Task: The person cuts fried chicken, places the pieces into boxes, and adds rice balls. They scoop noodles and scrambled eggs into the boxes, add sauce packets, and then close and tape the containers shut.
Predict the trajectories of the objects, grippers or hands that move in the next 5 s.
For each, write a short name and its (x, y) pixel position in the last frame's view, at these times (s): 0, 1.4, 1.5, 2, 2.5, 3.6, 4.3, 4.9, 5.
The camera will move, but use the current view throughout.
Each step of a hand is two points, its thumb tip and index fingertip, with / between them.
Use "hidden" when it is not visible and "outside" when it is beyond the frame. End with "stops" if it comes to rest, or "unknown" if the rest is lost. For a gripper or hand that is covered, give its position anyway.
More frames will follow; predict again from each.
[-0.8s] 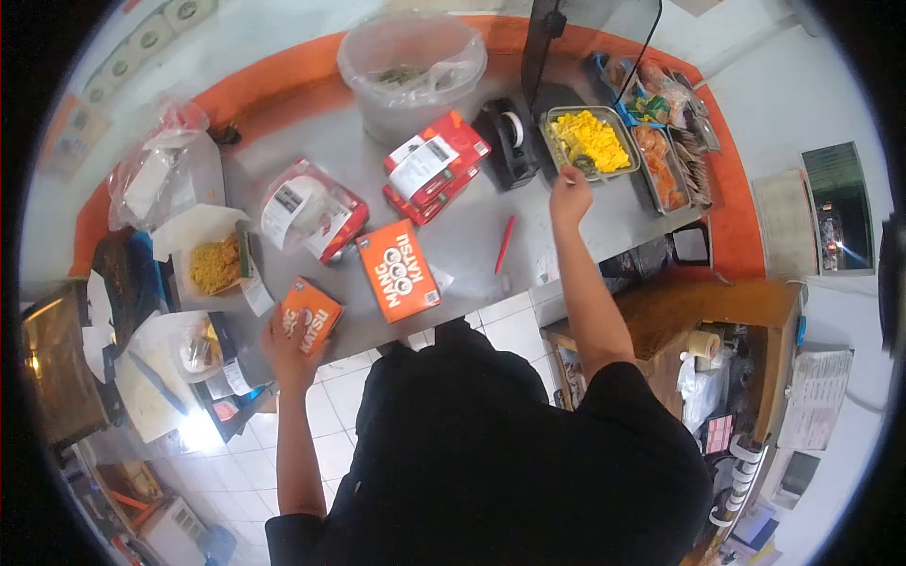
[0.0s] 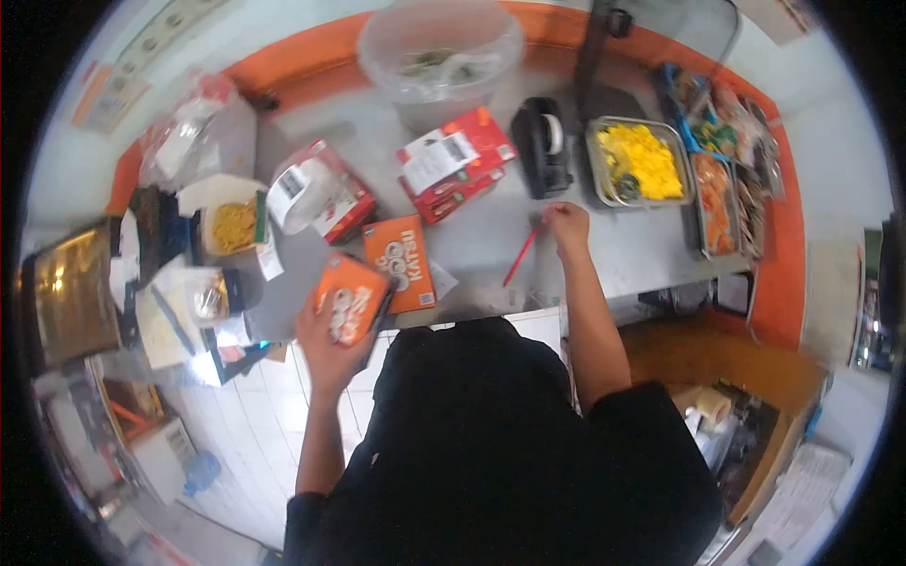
orange Mang Katsu box: (351, 301) (394, 258) (394, 257) (385, 264) (385, 264) (385, 264) (385, 264) (394, 262) (394, 261)
metal serving spoon: (626, 187) (649, 167) (641, 166) (622, 183) (650, 175) (199, 222) (641, 169) (626, 188) (626, 188)
scoop of scrambled egg: hidden hidden hidden hidden (646, 169) (230, 212) stops
left hand: (370, 334)/(333, 290) (427, 279)/(371, 250) (422, 277)/(367, 250) (376, 291)/(326, 277) unknown
right hand: (541, 212)/(542, 208) (647, 182)/(651, 182) (635, 184)/(638, 179) (629, 187)/(635, 190) (660, 182)/(662, 188) (227, 216)/(229, 210) (644, 181)/(646, 181) (443, 275)/(453, 273) (449, 275)/(458, 273)

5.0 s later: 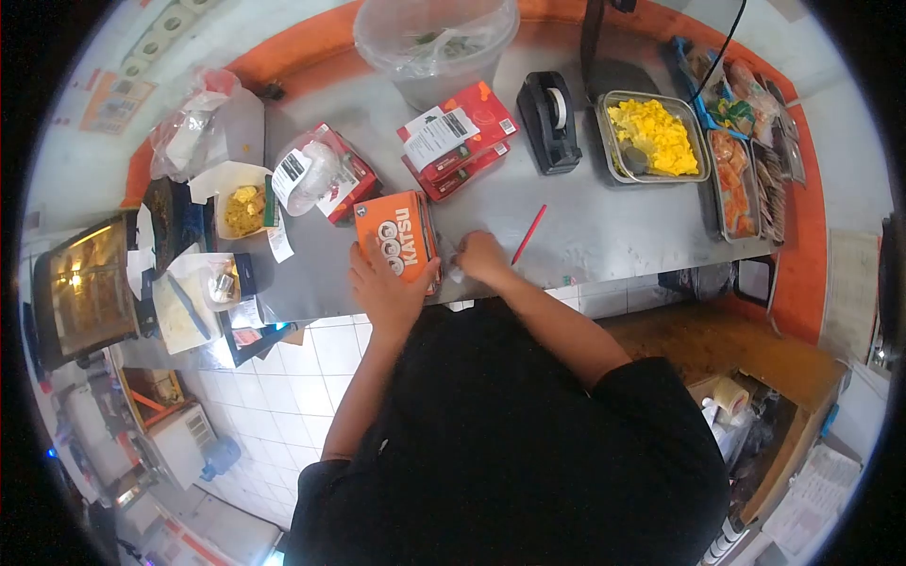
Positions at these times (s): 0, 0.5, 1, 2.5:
orange Mang Katsu box: (394, 238) (386, 238) (391, 247) (327, 268)
white paper order receipt: (454, 270) (410, 245) (382, 265) (332, 282)
left hand: (432, 264)/(369, 234) (407, 243)/(401, 223) (384, 264)/(373, 244) (175, 287)/(162, 280)
right hand: (456, 253)/(466, 252) (500, 217)/(505, 209) (578, 157)/(588, 153) (231, 275)/(228, 257)

